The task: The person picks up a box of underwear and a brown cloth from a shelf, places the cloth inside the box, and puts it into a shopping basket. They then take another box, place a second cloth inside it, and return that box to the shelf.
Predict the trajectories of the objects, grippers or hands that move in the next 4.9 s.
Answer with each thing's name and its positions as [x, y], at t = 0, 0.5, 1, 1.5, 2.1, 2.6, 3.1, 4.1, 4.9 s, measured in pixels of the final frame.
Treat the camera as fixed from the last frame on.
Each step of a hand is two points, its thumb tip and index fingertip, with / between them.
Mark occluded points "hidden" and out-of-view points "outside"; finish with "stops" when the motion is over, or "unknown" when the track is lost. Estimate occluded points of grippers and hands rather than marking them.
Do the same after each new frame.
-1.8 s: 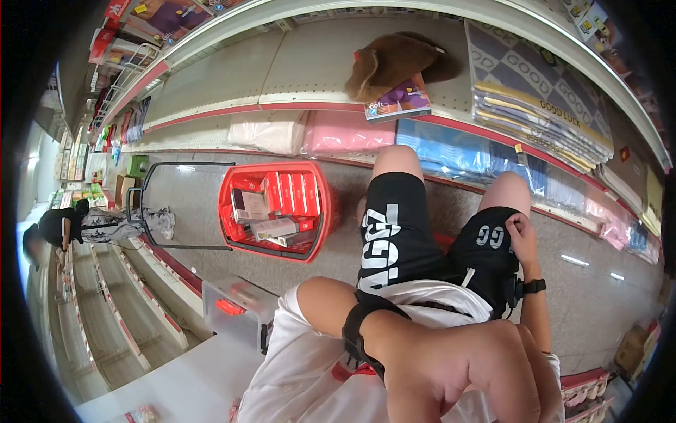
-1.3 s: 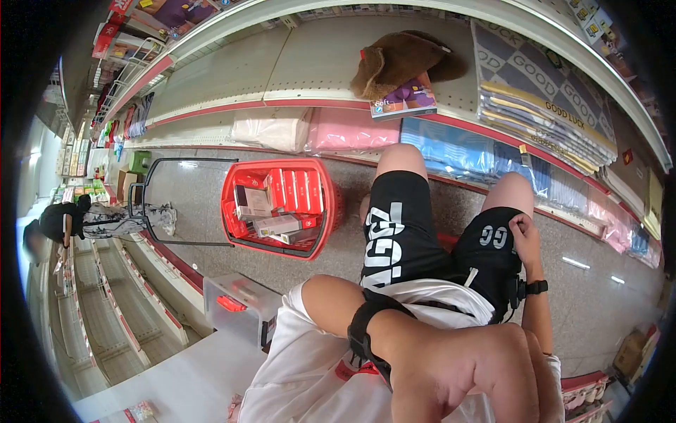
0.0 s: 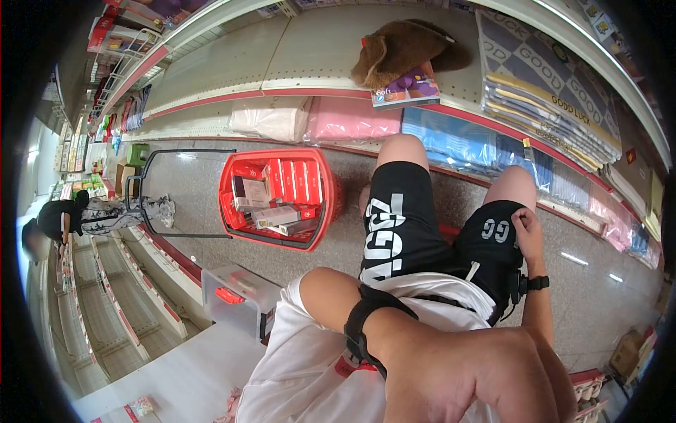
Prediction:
left hand: outside [530, 218]/[540, 204] [557, 259]/[574, 243] [536, 260]/[547, 246] [527, 245]/[537, 233] [524, 246]/[535, 235] [522, 252]/[533, 241] [513, 240]/[521, 230] [516, 245]/[523, 240]
right hand: [514, 216]/[515, 218] [534, 210]/[535, 213] [587, 275]/[595, 268] unknown

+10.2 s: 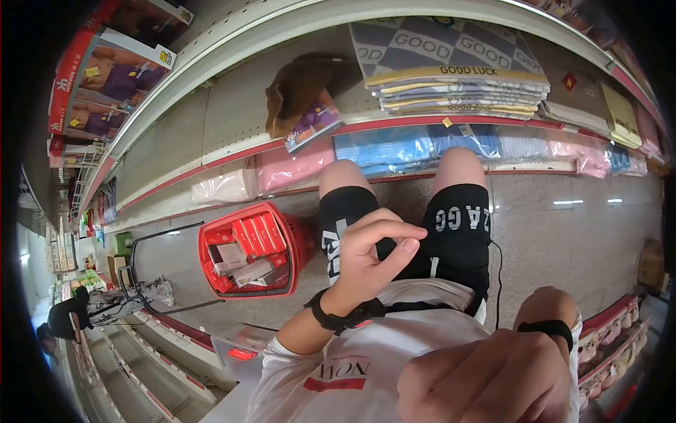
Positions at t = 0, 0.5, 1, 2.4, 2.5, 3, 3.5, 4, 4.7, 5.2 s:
left hand: [411, 242]/[419, 233] [407, 242]/[414, 233] [407, 242]/[414, 233] [404, 239]/[407, 232] [402, 239]/[407, 231] [405, 241]/[411, 231] [392, 237]/[393, 258] stops
right hand: outside outside outside [427, 229]/[408, 206] [423, 245]/[410, 214] [407, 268]/[402, 244] outside/[467, 396] outside outside [537, 193]/[491, 218]

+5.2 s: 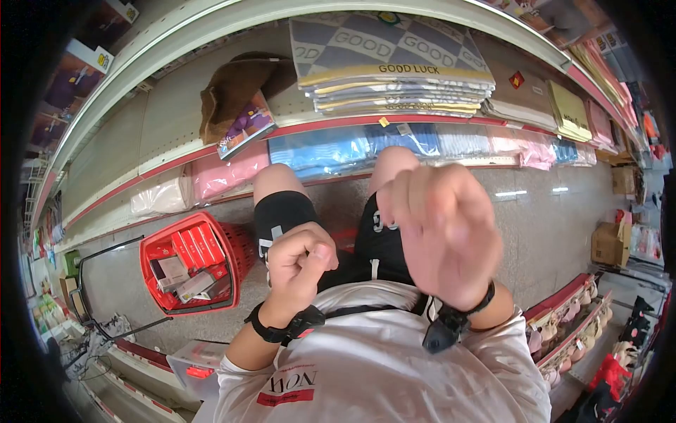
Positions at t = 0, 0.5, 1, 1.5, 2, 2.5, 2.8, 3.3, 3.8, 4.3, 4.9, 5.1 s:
red and purple underwear box: [247, 127] [247, 127] [247, 127] [247, 127] [247, 127] [247, 127] [247, 127] [247, 127] [247, 127] [241, 121] [214, 185] [235, 187]
brown cloth: [235, 92] [235, 92] [235, 92] [235, 92] [235, 92] [235, 92] [235, 92] [235, 92] [235, 92] [221, 101] [216, 170] [236, 216]
left hand: [325, 245]/[326, 263] [333, 240]/[333, 235] [286, 232]/[290, 222] [263, 245]/[262, 233] [289, 259]/[277, 249] [301, 246]/[288, 242] [275, 233]/[268, 229] [231, 173]/[235, 176] [210, 140]/[219, 147] [212, 126]/[222, 132] [199, 237]/[193, 219] [225, 287]/[207, 255]
right hand: [483, 196]/[430, 225] [420, 157]/[401, 175] [437, 184]/[429, 190] [466, 194]/[455, 197] [327, 276]/[331, 252] [329, 269]/[320, 265] outside outside [447, 225]/[467, 221] [448, 200]/[460, 195] [340, 223]/[339, 167] [288, 254]/[285, 175]

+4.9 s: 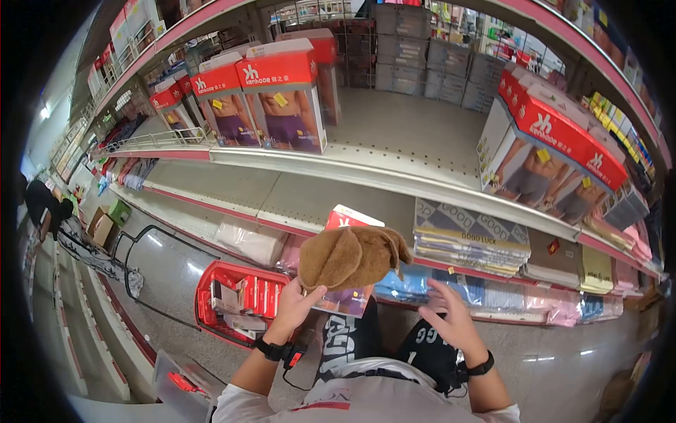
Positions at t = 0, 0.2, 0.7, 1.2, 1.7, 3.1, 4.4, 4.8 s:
red and purple underwear box: [344, 264] [369, 273] [418, 287] [415, 294] [415, 283] [423, 284] [389, 253] [415, 267]
brown cloth: [352, 257] [364, 288] [428, 319] [497, 275] [458, 287] [442, 338] [467, 295] [424, 288]
left hand: [324, 289]/[321, 276] [338, 323]/[332, 300] [389, 325]/[383, 290] [384, 311]/[383, 289] [378, 300]/[397, 281] [400, 311]/[400, 283] [358, 268]/[358, 246] [403, 319]/[403, 283]
right hand: [423, 312]/[431, 285] [396, 315]/[406, 278] [440, 310]/[449, 289] [488, 293]/[496, 277] [446, 313]/[455, 295] [432, 309]/[459, 277] [453, 315]/[477, 287] [408, 313]/[415, 279]

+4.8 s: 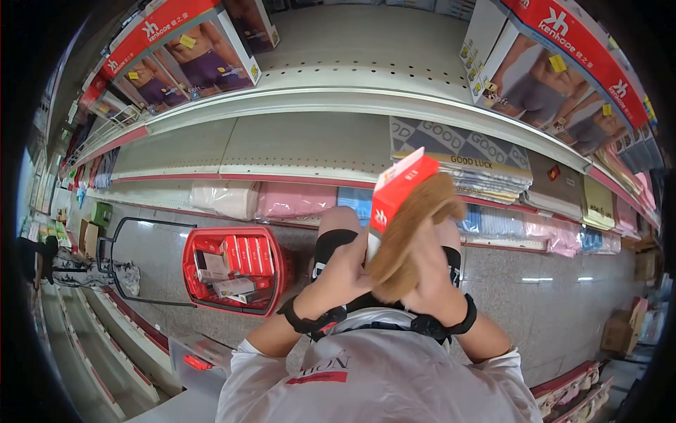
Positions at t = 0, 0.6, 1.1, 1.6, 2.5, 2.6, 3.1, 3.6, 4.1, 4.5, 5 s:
red and purple underwear box: [396, 206] [366, 196] [368, 190] [371, 197] [359, 247] [369, 259] [350, 234] [342, 221] [337, 215] [335, 230] [379, 265]
brown cloth: [410, 235] [408, 239] [394, 249] [398, 241] [425, 295] [427, 313] [429, 258] [427, 259] [420, 254] [424, 235] [393, 236]
left hand: [388, 274]/[382, 228] [360, 254]/[346, 211] [363, 252]/[343, 211] [362, 256]/[351, 212] [347, 278]/[347, 239] [351, 287]/[357, 250] [350, 271]/[341, 234] [339, 252]/[323, 225] [336, 249]/[310, 216] [338, 259]/[330, 244] [368, 286]/[365, 259]
right hand: [392, 269]/[395, 226] [397, 282]/[386, 255] [379, 292]/[371, 254] [383, 280]/[383, 238] [421, 299]/[402, 244] [420, 310]/[395, 269] [420, 254]/[439, 207] [450, 237]/[420, 241] [464, 240]/[431, 236] [446, 250]/[443, 233] [402, 278]/[408, 242]

